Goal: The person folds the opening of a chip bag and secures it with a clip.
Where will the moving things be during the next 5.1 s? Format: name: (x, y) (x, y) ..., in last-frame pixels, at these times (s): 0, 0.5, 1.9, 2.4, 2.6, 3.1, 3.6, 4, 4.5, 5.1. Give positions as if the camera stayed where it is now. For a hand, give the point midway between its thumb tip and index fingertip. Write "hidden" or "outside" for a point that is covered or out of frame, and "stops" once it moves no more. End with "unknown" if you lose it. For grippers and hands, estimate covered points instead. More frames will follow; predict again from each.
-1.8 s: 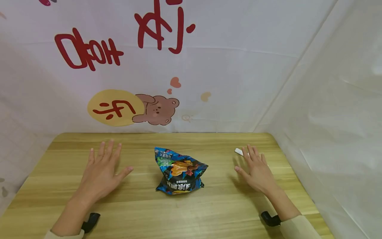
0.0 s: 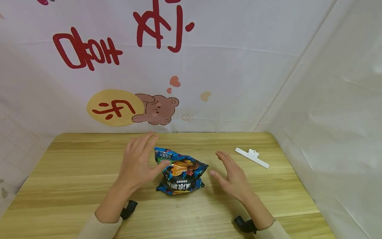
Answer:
left hand: (165, 148) (176, 151) (187, 158) (186, 158) (185, 157) (184, 158) (184, 160) (184, 163) (186, 161) (186, 159)
right hand: (214, 163) (207, 164) (201, 167) (204, 168) (204, 169) (204, 169) (205, 168) (203, 169) (202, 171) (201, 171)

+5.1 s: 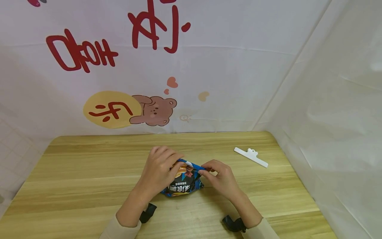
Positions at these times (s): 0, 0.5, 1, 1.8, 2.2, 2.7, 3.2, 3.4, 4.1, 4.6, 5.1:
right hand: (200, 173) (201, 171) (201, 171) (204, 170) (218, 162) (236, 151) (245, 149) (247, 151) (252, 154) (252, 156) (247, 155)

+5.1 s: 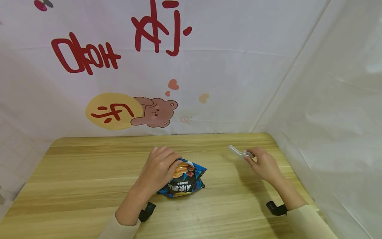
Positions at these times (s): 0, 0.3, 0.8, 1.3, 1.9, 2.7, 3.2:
white bag clip: (245, 155) (239, 155) (230, 158) (218, 162) (208, 165) (194, 162) (193, 162)
right hand: (247, 156) (242, 157) (233, 161) (222, 166) (212, 168) (201, 167) (199, 168)

